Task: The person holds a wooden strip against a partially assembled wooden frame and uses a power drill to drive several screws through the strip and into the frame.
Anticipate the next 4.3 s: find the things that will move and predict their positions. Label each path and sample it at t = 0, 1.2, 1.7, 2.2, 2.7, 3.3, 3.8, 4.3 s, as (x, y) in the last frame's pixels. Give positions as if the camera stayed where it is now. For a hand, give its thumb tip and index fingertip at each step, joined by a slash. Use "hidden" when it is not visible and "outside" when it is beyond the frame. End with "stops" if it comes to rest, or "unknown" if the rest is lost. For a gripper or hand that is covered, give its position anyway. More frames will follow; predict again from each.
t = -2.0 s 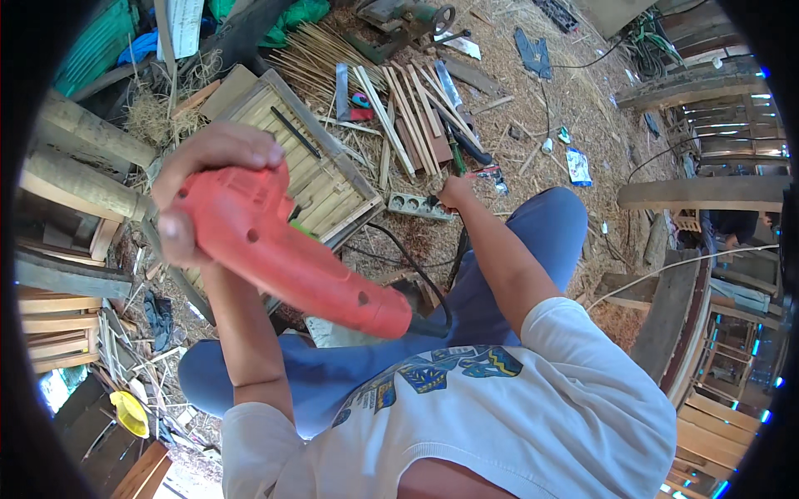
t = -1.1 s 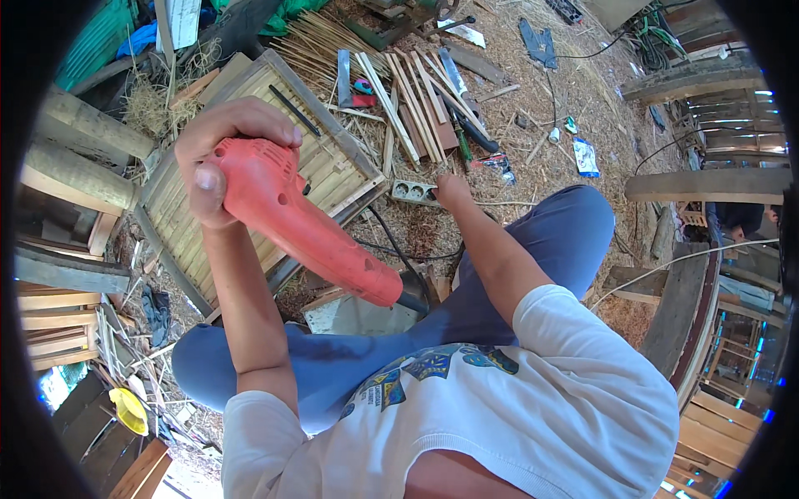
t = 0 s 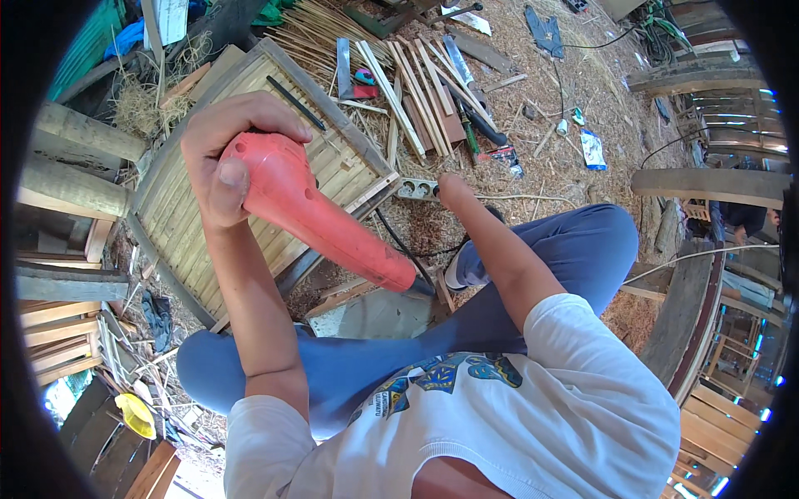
red power drill: (281, 185) (226, 249) (333, 236) (497, 78) (582, 41) (555, 56) (486, 57) (488, 102)
thin pale wooden strip: (300, 249) (300, 249) (300, 249) (300, 249) (303, 265) (274, 258) (282, 263) (288, 265)
left hand: (232, 171)/(288, 127) (103, 271)/(240, 152) (114, 279)/(295, 127) (97, 130)/(189, 27) (354, 233)/(343, 206) (312, 224)/(308, 212) (325, 217)/(319, 211) (329, 227)/(324, 223)
right hand: (439, 189)/(439, 187) (401, 129)/(396, 126) (384, 315)/(369, 235) (492, 178)/(484, 165) (569, 123)/(542, 86) (545, 129)/(519, 103) (501, 139)/(474, 118) (508, 183)/(485, 159)

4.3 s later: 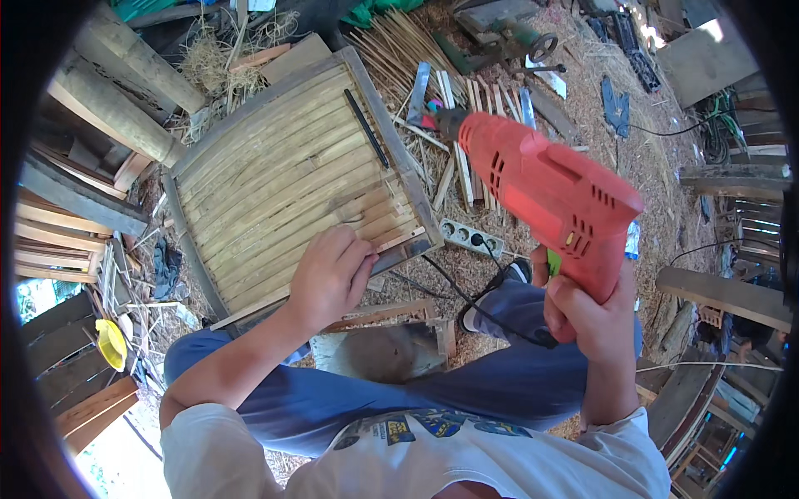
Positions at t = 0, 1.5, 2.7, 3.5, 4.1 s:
red power drill: (559, 197) (556, 228) (560, 213) (552, 214) (549, 223)
thin pale wooden strip: (318, 278) (317, 286) (323, 251) (298, 210) (306, 211)
left hand: (369, 256)/(365, 252) (384, 244)/(381, 239) (388, 242)/(388, 232) (346, 227)/(360, 213) (366, 222)/(368, 211)
right hand: (551, 281)/(539, 251) (561, 310)/(547, 278) (570, 290)/(552, 251) (560, 288)/(546, 257) (556, 295)/(542, 275)

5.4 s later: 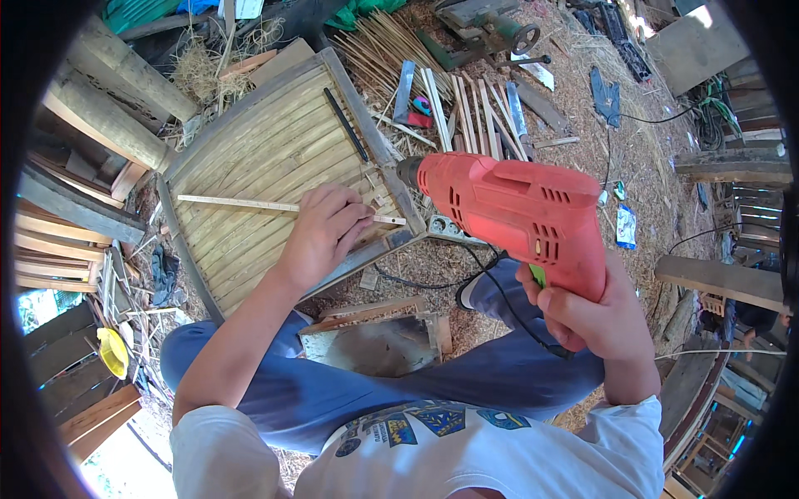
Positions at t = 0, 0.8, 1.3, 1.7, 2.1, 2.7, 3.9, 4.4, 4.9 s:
red power drill: (527, 212) (508, 181) (531, 210) (521, 236) (504, 229) stops
left hand: (365, 223)/(367, 212) (369, 224)/(369, 212) (370, 218)/(370, 209) (375, 213)/(374, 206) stops
right hand: (540, 294)/(524, 269) (535, 258)/(522, 236) (546, 290)/(533, 263) (551, 318)/(543, 296) (533, 313)/(530, 292) (527, 307)/(525, 289) (529, 306)/(526, 289) stops

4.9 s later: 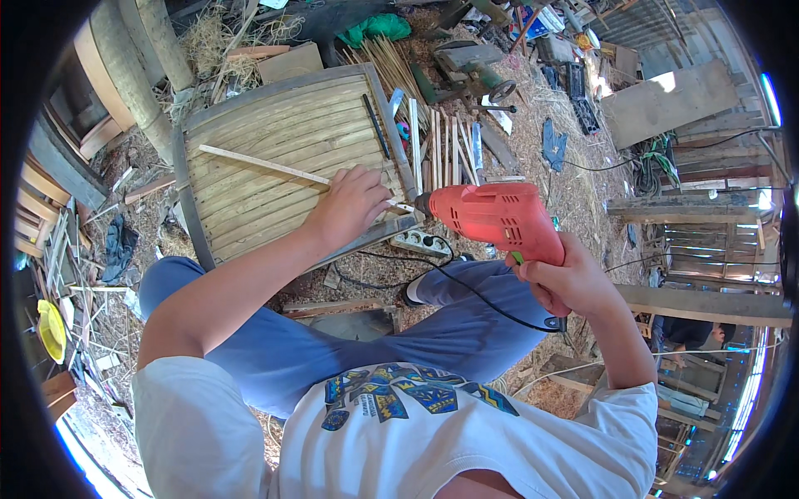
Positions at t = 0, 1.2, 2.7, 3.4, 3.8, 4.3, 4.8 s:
red power drill: (499, 216) (498, 217) (490, 222) (494, 213) (490, 222) (485, 242) (489, 240)
right hand: (521, 265)/(512, 258) (521, 268)/(513, 259) (530, 255)/(496, 195) (509, 253)/(509, 219) (507, 263)/(506, 221) (512, 281)/(500, 234) (514, 277)/(506, 234)

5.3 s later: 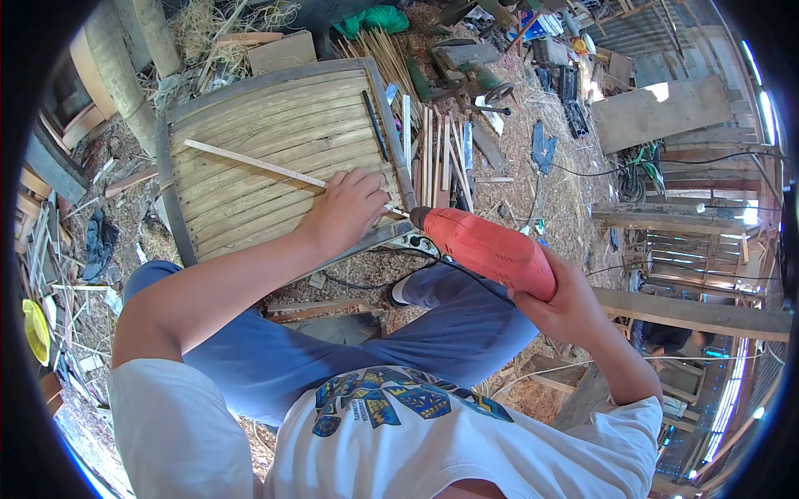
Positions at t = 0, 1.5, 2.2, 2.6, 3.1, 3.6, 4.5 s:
red power drill: (492, 252) (493, 244) (496, 229) stops
right hand: (513, 291)/(510, 248) (517, 284)/(511, 237) (526, 264)/(513, 225) (528, 267)/(510, 220) (525, 262)/(507, 213) stops

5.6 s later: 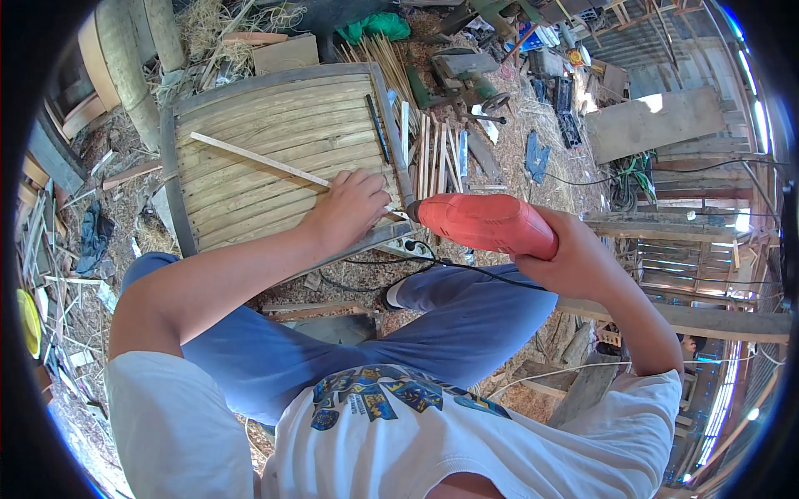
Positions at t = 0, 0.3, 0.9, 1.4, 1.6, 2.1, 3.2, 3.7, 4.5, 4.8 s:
red power drill: (489, 225) (490, 224) (488, 224) (503, 219) (546, 220) (514, 204) (350, 130) (347, 146) stops
left hand: (381, 211)/(382, 202) (381, 211)/(382, 202) (380, 212)/(381, 203) (380, 210)/(381, 201) (382, 207)/(383, 198) (324, 107)/(327, 105) (237, 87)/(249, 100) (337, 180)/(342, 150) (321, 233)/(323, 186) (229, 279)/(240, 254)
right hand: (520, 256)/(507, 217) (520, 256)/(508, 219) (519, 257)/(504, 213) (530, 260)/(527, 225) (554, 269)/(556, 246) (512, 255)/(511, 236) (349, 143)/(345, 148) (447, 157)/(422, 161) (482, 174)/(483, 173) (510, 248)/(507, 245)

